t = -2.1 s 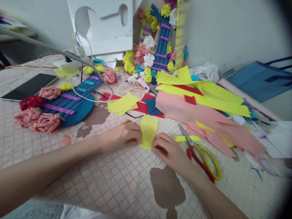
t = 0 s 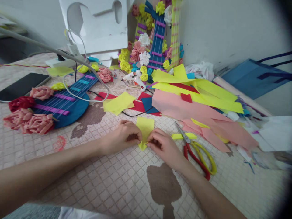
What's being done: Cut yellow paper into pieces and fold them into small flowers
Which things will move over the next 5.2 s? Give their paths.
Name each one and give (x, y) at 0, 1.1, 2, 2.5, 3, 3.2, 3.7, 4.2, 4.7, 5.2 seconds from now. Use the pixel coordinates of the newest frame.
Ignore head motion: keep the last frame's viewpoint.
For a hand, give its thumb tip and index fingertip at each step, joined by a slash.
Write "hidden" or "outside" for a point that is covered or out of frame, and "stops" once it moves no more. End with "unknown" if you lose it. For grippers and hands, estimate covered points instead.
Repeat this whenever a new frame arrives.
left hand: (139, 140)/(140, 142) (138, 139)/(143, 138) (139, 140)/(141, 142) (139, 139)/(138, 140) (138, 138)/(138, 139) (137, 138)/(137, 139) (137, 138)/(138, 139) (138, 138)/(139, 138) (140, 142)/(140, 140) (138, 150)/(140, 140)
right hand: (149, 144)/(148, 145) (150, 142)/(151, 145) (150, 145)/(150, 147) (151, 143)/(150, 145) (150, 142)/(149, 144) (149, 140)/(148, 143) (149, 141)/(148, 143) (149, 141)/(146, 143) (148, 144)/(145, 143) (147, 151)/(145, 144)

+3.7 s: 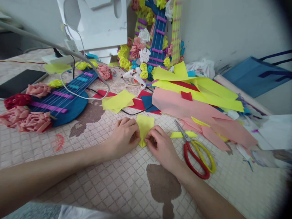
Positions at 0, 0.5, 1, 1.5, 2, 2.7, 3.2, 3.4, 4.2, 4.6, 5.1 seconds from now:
small yellow paper piece: (144, 129) (144, 128) (144, 129) (144, 130) (144, 129) (146, 127) (146, 128) (146, 128) (145, 132) (146, 131) (139, 136)
left hand: (137, 137)/(137, 138) (138, 137)/(139, 137) (140, 140)/(140, 139) (138, 149)/(140, 138) (140, 141)/(140, 139) (141, 139)/(143, 140) (142, 142)/(142, 140) (142, 142)/(142, 140) (136, 129)/(139, 121) (139, 128)/(141, 125) (138, 132)/(141, 133)
right hand: (149, 139)/(148, 142) (148, 139)/(145, 141) (148, 142)/(145, 141) (146, 149)/(145, 142) (143, 143)/(145, 141) (144, 144)/(145, 141) (156, 138)/(151, 136) (157, 138)/(152, 135) (155, 137)/(150, 132) (157, 134)/(157, 127) (153, 138)/(154, 133)

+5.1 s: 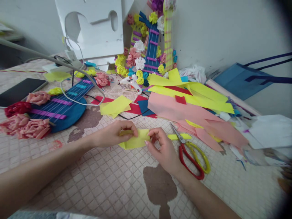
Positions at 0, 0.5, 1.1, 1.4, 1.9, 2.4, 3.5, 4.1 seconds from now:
small yellow paper piece: (135, 139) (140, 135) (143, 133) (142, 136) (139, 137) (141, 136) stops
left hand: (134, 135)/(137, 136) (132, 129)/(132, 123) (135, 142)/(139, 123) (135, 143)/(136, 146) (132, 143)/(133, 144) (134, 143)/(134, 145) (137, 140)/(136, 142) (135, 140)/(136, 141)
right hand: (148, 141)/(150, 136) (156, 137)/(153, 132) (156, 139)/(152, 139) (153, 144)/(147, 143) (148, 147)/(144, 148) (148, 148)/(147, 150) (147, 145)/(146, 147) (146, 144)/(146, 145)

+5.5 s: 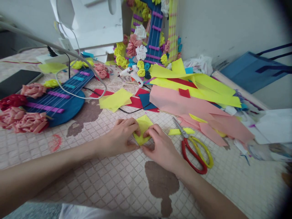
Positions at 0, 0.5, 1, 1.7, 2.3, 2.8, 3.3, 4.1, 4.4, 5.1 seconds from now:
left hand: (135, 145)/(138, 137) (138, 139)/(139, 134) (135, 139)/(135, 141) (138, 135)/(136, 137) (137, 136)/(137, 137) (138, 135)/(138, 135) (136, 137)/(138, 137) (138, 145)/(138, 137) (135, 137)/(138, 136) (137, 136)/(137, 137)
right hand: (144, 146)/(145, 140) (143, 141)/(144, 139) (151, 143)/(148, 144) (147, 139)/(147, 140) (146, 138)/(146, 140) (146, 138)/(145, 138) (146, 139)/(145, 139) (145, 145)/(144, 139) (146, 141)/(145, 140) (147, 137)/(146, 138)

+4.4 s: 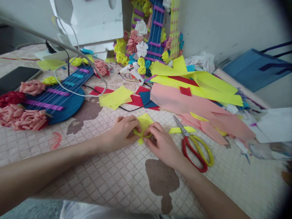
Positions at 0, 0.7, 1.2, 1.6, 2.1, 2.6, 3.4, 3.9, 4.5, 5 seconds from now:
left hand: (135, 135)/(138, 134) (137, 134)/(137, 135) (138, 133)/(138, 135) (138, 133)/(139, 133) (137, 139)/(139, 136) (138, 146)/(138, 135) (137, 138)/(140, 137) (139, 135)/(140, 134) (144, 145)/(145, 139) (139, 129)/(139, 130)
right hand: (147, 139)/(145, 138) (147, 136)/(146, 136) (148, 136)/(146, 137) (147, 136)/(145, 136) (146, 141)/(145, 137) (142, 139)/(145, 137) (149, 136)/(147, 134) (159, 136)/(152, 132) (152, 136)/(151, 137) (151, 137)/(153, 124)

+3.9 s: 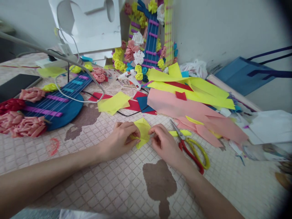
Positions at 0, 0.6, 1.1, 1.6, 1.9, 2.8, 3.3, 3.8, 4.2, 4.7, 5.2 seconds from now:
left hand: (136, 139)/(138, 138) (142, 150)/(142, 143) (137, 133)/(136, 135) (132, 137)/(136, 137) (132, 131)/(133, 135) (129, 135)/(127, 136) (130, 137)/(127, 133) (129, 134)/(126, 134) stops
right hand: (156, 140)/(149, 136) (150, 140)/(148, 142) (148, 141)/(150, 129) (153, 136)/(149, 138) (152, 137)/(149, 139) (151, 139)/(150, 141) (151, 139)/(150, 141) (151, 138)/(150, 140) (150, 137)/(151, 139) stops

